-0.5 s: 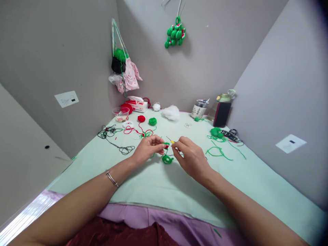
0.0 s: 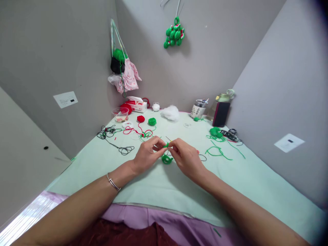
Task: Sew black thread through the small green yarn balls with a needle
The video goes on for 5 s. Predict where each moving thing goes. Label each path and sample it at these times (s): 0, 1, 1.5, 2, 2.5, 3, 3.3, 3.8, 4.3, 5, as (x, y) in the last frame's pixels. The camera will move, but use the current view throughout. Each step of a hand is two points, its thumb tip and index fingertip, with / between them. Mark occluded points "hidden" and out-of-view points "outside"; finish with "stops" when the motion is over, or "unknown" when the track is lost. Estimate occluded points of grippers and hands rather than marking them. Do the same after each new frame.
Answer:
needle with black thread: (169, 150) (182, 140) (204, 140) (208, 139) (171, 149) (174, 154) (174, 153) (173, 152) (174, 153) (176, 153)
right hand: (172, 148)/(171, 150) (194, 127)/(195, 130) (237, 119)/(243, 128) (246, 122)/(247, 122) (170, 149)/(166, 146) (172, 144)/(171, 149) (180, 141)/(174, 136) (180, 142)/(174, 145) (177, 143)/(173, 146) (173, 145)/(174, 147)

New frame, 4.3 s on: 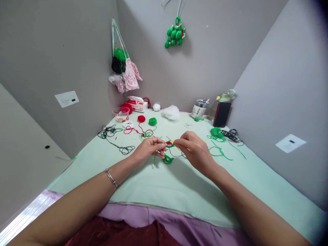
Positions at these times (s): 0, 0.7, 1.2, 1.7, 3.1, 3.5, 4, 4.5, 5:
small green and red crocheted ball: (169, 144) (169, 145) (169, 144) (169, 145) (158, 132) (170, 141) (167, 143) (165, 141) (164, 141)
needle with black thread: (175, 153) (177, 153) (177, 154) (175, 153) (194, 157) (179, 162) (175, 162) (179, 159) (174, 157)
left hand: (169, 145)/(167, 147) (168, 146)/(167, 146) (167, 145)/(167, 145) (169, 146)/(166, 147) (159, 135)/(156, 134) (172, 146)/(170, 144) (169, 143)/(164, 143) stops
right hand: (178, 143)/(174, 146) (174, 145)/(175, 147) (174, 145)/(174, 147) (173, 144)/(171, 144) (204, 168)/(200, 165) (173, 144)/(174, 149) (169, 148)/(171, 153) (181, 142)/(175, 135) (176, 147)/(173, 150)

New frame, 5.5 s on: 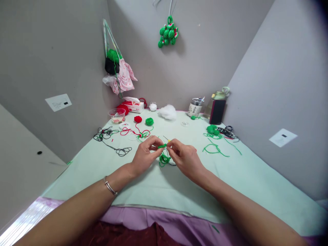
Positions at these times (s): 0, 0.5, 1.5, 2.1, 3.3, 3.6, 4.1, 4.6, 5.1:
small green and red crocheted ball: (162, 146) (163, 144) (164, 147) (151, 139) (163, 146) (165, 150) stops
needle with black thread: (169, 157) (173, 161) (172, 160) (210, 122) (172, 154) (174, 154) (176, 156) (176, 156) (170, 157)
left hand: (164, 147)/(163, 147) (164, 147)/(163, 143) (167, 148)/(162, 148) (155, 139)/(150, 137) (164, 147)/(163, 147) (166, 148)/(165, 149) (165, 149)/(167, 149) (166, 151)/(167, 150) (167, 149)/(165, 149)
right hand: (169, 148)/(168, 150) (168, 148)/(167, 150) (171, 145)/(169, 147) (289, 110)/(287, 110) (174, 147)/(170, 152) (176, 148)/(171, 152) (175, 149)/(169, 151) (174, 151)/(169, 154) (171, 149)/(165, 148)

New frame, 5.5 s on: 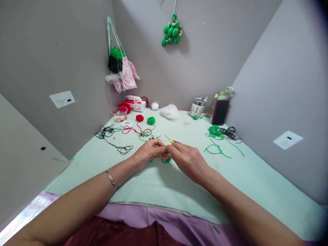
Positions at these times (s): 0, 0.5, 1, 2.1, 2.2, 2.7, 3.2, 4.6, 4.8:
small green and red crocheted ball: (162, 144) (155, 138) (155, 138) (161, 138) (161, 139) (162, 140) (162, 141) (159, 138) (157, 136)
needle with black thread: (178, 149) (192, 136) hidden (193, 176) stops
orange thread snips: (175, 142) (175, 142) (175, 142) (176, 141) (176, 141) (174, 142) (172, 142) (184, 136) (189, 145)
left hand: (170, 149)/(165, 150) (159, 139)/(151, 137) (157, 137)/(151, 136) (161, 140)/(158, 139) (161, 140)/(158, 139) (163, 142)/(160, 140) (162, 143)/(161, 141) (158, 138)/(156, 136) (156, 136)/(154, 134)
right hand: (173, 150)/(169, 154) (236, 121)/(223, 127) unknown

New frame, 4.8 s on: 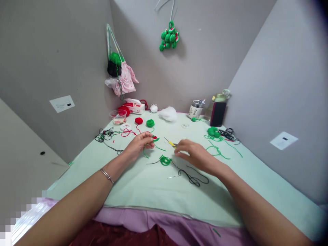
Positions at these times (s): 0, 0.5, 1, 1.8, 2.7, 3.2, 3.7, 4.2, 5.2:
small green and red crocheted ball: (156, 139) (165, 147) (165, 147) (165, 147) (165, 147) (165, 147) (165, 147) hidden hidden
small green and red crocheted ball: (141, 137) (141, 137) (141, 137) (141, 137) (141, 137) (152, 141) (156, 126) (165, 138) (168, 140)
needle with black thread: (192, 178) (187, 179) (184, 135) (192, 131) (176, 151) (177, 149) (179, 146) (174, 154) (176, 154)
left hand: (155, 139)/(153, 137) (160, 141)/(161, 137) (160, 142)/(161, 146) (149, 137)/(147, 141) (152, 139)/(152, 142) (152, 140)/(151, 141) (159, 129)/(156, 128) (166, 137)/(165, 138) (168, 140)/(168, 142)
right hand: (177, 155)/(176, 155) (173, 166)/(172, 169) (218, 119)/(222, 122) (243, 121)/(252, 123) (184, 133)/(181, 134) (183, 134)/(182, 138) (180, 131)/(179, 135) (173, 144)/(168, 145) (173, 144)/(170, 147)

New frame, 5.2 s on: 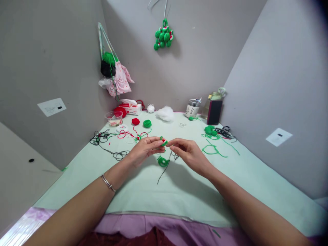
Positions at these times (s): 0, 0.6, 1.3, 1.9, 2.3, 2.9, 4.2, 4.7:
small green and red crocheted ball: (164, 142) (163, 143) (165, 146) (166, 152) stops
needle with black thread: (173, 156) (172, 156) (169, 160) (185, 138) (194, 136) (187, 145) (176, 148) (176, 147)
left hand: (165, 142)/(165, 144) (164, 143)/(165, 144) (168, 149)/(164, 149) (168, 150)/(163, 150) stops
right hand: (170, 146)/(167, 149) (169, 146)/(166, 149) (168, 150)/(169, 151) (205, 118)/(205, 122) (232, 118)/(235, 119) (201, 125)/(197, 123) (177, 139)/(178, 143) (178, 137)/(180, 141)

